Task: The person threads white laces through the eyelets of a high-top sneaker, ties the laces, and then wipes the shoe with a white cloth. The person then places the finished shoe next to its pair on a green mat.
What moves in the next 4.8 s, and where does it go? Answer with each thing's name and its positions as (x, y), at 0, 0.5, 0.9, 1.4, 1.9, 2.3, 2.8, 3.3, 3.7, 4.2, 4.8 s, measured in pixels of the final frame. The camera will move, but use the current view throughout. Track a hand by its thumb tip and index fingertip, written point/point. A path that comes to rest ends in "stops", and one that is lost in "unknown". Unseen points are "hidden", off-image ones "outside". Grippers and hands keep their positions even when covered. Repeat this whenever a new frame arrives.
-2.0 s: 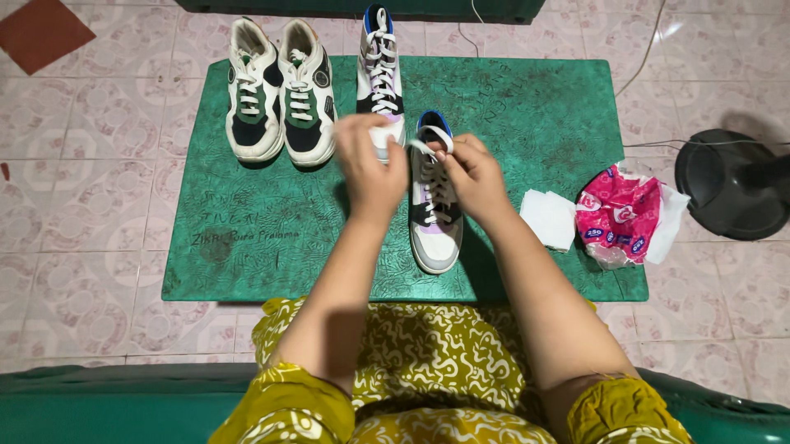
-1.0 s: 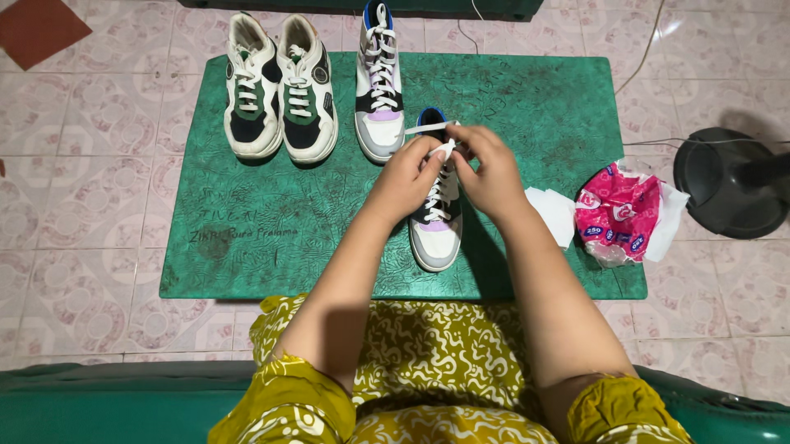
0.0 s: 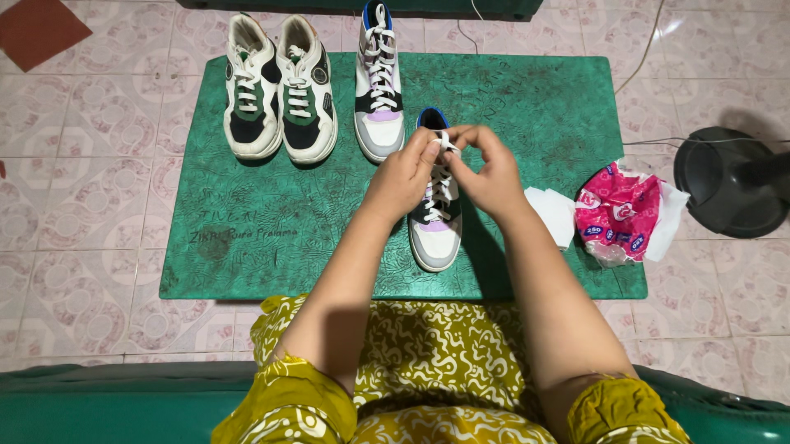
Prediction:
white shoelace: (444, 146) (443, 149) (445, 155) (447, 147) (442, 172) (436, 157) (446, 164) stops
left hand: (435, 144)/(436, 143) (436, 146)/(432, 148) (435, 145)/(433, 147) (430, 142)/(430, 148) (424, 137)/(426, 145) (403, 129)/(399, 128) (444, 168)/(445, 154) (440, 169)/(441, 155) (437, 154)/(435, 148) (438, 139)/(433, 137) (430, 154)/(436, 135)
right hand: (448, 157)/(459, 149) (452, 153)/(448, 139) (462, 166)/(457, 155) (511, 122)/(497, 130) (459, 200)/(485, 225) (477, 183)/(475, 195) (457, 166)/(457, 155) (459, 164)/(465, 156) (439, 180)/(447, 175) (446, 176)/(451, 178) (458, 165)/(458, 172)

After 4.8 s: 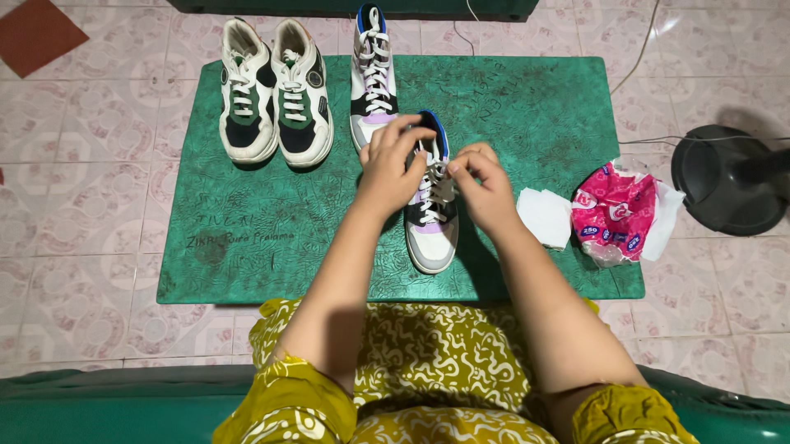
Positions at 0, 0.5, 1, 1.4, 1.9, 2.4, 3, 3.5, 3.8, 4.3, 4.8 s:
white shoelace: (436, 171) (435, 170) (433, 162) (431, 160) (428, 154) (438, 163) (431, 167) (434, 168) (436, 158) stops
left hand: (424, 158)/(429, 139) (424, 151)/(423, 144) (421, 158)/(414, 160) (407, 130)/(423, 133) (401, 123)/(409, 135) (430, 160)/(425, 146) (417, 167)/(415, 159) (417, 158)/(423, 164) (426, 155)/(430, 147) (434, 156)/(414, 140) (435, 158)/(427, 137)
right hand: (452, 168)/(452, 175) (446, 174)/(447, 180) (467, 152)/(465, 167) (467, 138)/(455, 142) (446, 152)/(443, 141) (468, 154)/(464, 160) (426, 188)/(450, 180) (454, 175)/(447, 182) (465, 139)/(454, 144) (447, 149)/(449, 144) (442, 160)/(438, 149)

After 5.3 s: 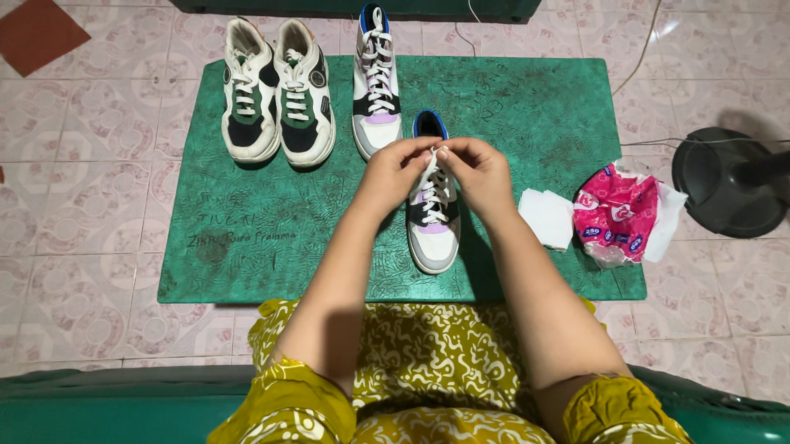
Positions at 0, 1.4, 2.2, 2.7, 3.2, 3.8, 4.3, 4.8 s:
white shoelace: (434, 155) (434, 153) (425, 153) (435, 162) (432, 166) (438, 173) (435, 163) (434, 162)
left hand: (430, 158)/(436, 139) (433, 149)/(429, 144) (415, 148)/(413, 147) (424, 161)/(428, 147) (398, 154)/(397, 150) (427, 177)/(424, 178) (425, 170)/(420, 169) (424, 161)/(417, 168)
right hand: (442, 152)/(441, 146) (441, 158)/(442, 143) (440, 161)/(446, 151) (454, 171)/(452, 161) (462, 149)/(459, 140) (447, 158)/(460, 165) (444, 149)/(447, 157) (447, 150)/(450, 159)

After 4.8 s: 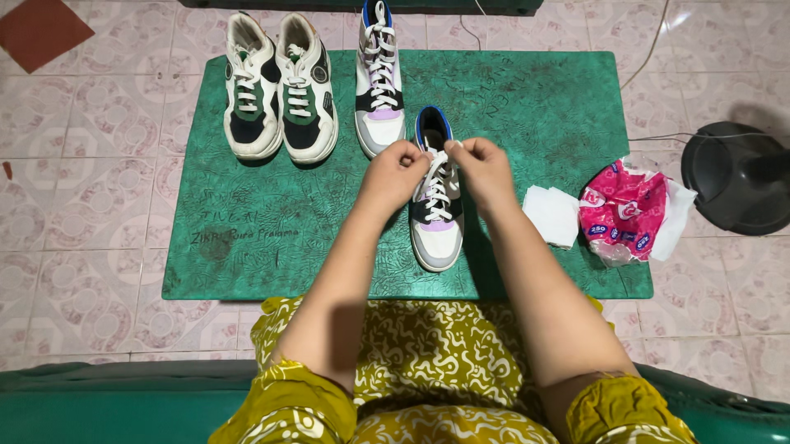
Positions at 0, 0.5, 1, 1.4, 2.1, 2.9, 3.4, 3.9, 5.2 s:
white high-top sneaker with lilac, black and blue panels: (437, 201) (437, 201) (437, 201) (437, 201) (437, 201) (435, 183) (440, 174) (443, 159) (449, 176)
white shoelace: (438, 159) (435, 155) (439, 164) (438, 156) (428, 152) (430, 154) (411, 135) (414, 116) (438, 147)
white wiping cloth: (552, 216) (552, 216) (552, 216) (552, 216) (552, 216) (533, 216) (529, 117) (564, 128) (471, 164)
left hand: (429, 158)/(421, 165) (413, 149)/(415, 152) (414, 194)/(410, 190) (430, 167)/(422, 173) (423, 147)/(419, 122) (466, 217)/(398, 168) (460, 220)/(399, 155) (449, 213)/(403, 138) (452, 238)/(414, 164)
right hand: (452, 147)/(455, 156) (455, 145)/(457, 150) (476, 174)/(475, 173) (454, 159)/(450, 149) (438, 164)/(443, 130) (535, 209)/(548, 191) (539, 142)/(540, 125) (574, 137)/(572, 125) (473, 186)/(466, 164)

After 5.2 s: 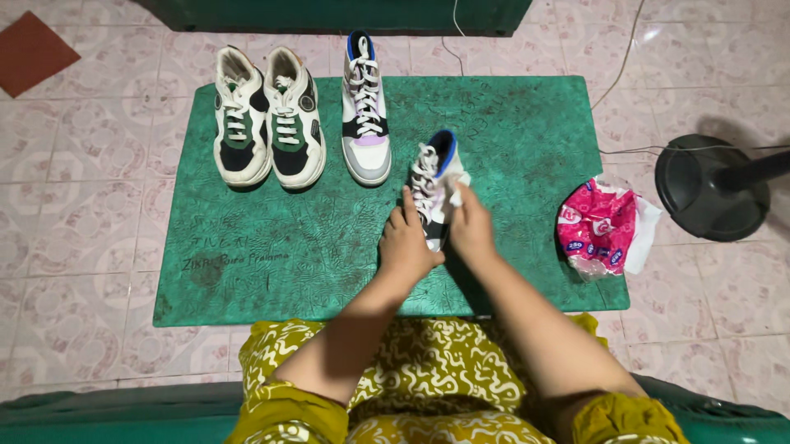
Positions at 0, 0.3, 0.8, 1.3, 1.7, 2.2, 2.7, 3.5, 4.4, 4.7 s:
white high-top sneaker with lilac, black and blue panels: (434, 197) (430, 185) (422, 172) (442, 181) (425, 174) (378, 145) (374, 136) (345, 140) (319, 141) (326, 138)
white shoelace: (423, 169) (402, 154) (378, 150) (408, 154) (390, 166) (329, 140) (346, 142) (329, 171) (294, 183) (302, 187)
white wiping cloth: (456, 185) (514, 151) (445, 183) (480, 153) (437, 192) (403, 247) (414, 173) (393, 213) (388, 219) (427, 215)
left hand: (440, 257)/(401, 186) (440, 245)/(391, 176) (436, 224)/(389, 170) (451, 236)/(416, 174) (417, 193)/(412, 175) (381, 164)/(371, 146) (390, 169)/(354, 145) (365, 161)/(314, 159) (341, 166)/(302, 164) (352, 162)/(339, 147)
right hand: (459, 205)/(452, 185) (543, 158)/(535, 150) (468, 184)/(463, 172) (493, 162)/(500, 146) (450, 202)/(435, 184) (413, 267)/(398, 250) (423, 206)/(402, 168) (403, 235)/(386, 204) (397, 248)/(379, 223) (439, 213)/(424, 203)

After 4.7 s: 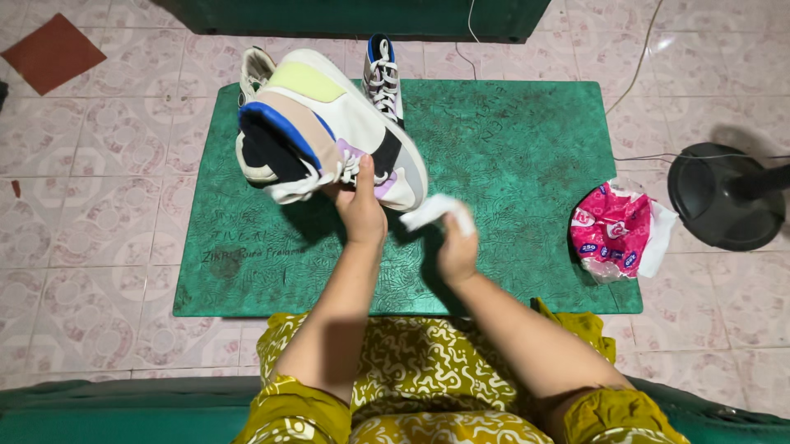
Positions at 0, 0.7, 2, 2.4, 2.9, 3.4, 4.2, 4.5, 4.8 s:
white high-top sneaker with lilac, black and blue panels: (341, 133) (451, 172) (454, 220) (443, 197) (454, 208) (452, 206) (515, 132) (447, 142) (433, 176)
white shoelace: (315, 181) (413, 150) (430, 180) (404, 163) (420, 174) (419, 171) (525, 69) (414, 110) (419, 121)
white wiping cloth: (438, 212) (539, 144) (501, 133) (532, 178) (518, 150) (531, 162) (588, 146) (470, 177) (518, 163)
left hand: (365, 158)/(352, 143) (436, 193)/(428, 163) (454, 259)/(446, 201) (450, 229)/(431, 180) (441, 248)/(441, 187) (428, 251)/(440, 188) (407, 161)/(388, 137) (417, 168)/(432, 152) (390, 162)/(410, 154)
right hand: (449, 210)/(435, 200) (517, 169)/(517, 146) (503, 158)/(498, 135) (546, 169)/(533, 157) (521, 154)/(517, 140) (538, 153)/(527, 149) (547, 142)/(554, 133) (439, 209)/(448, 178) (542, 155)/(529, 146)

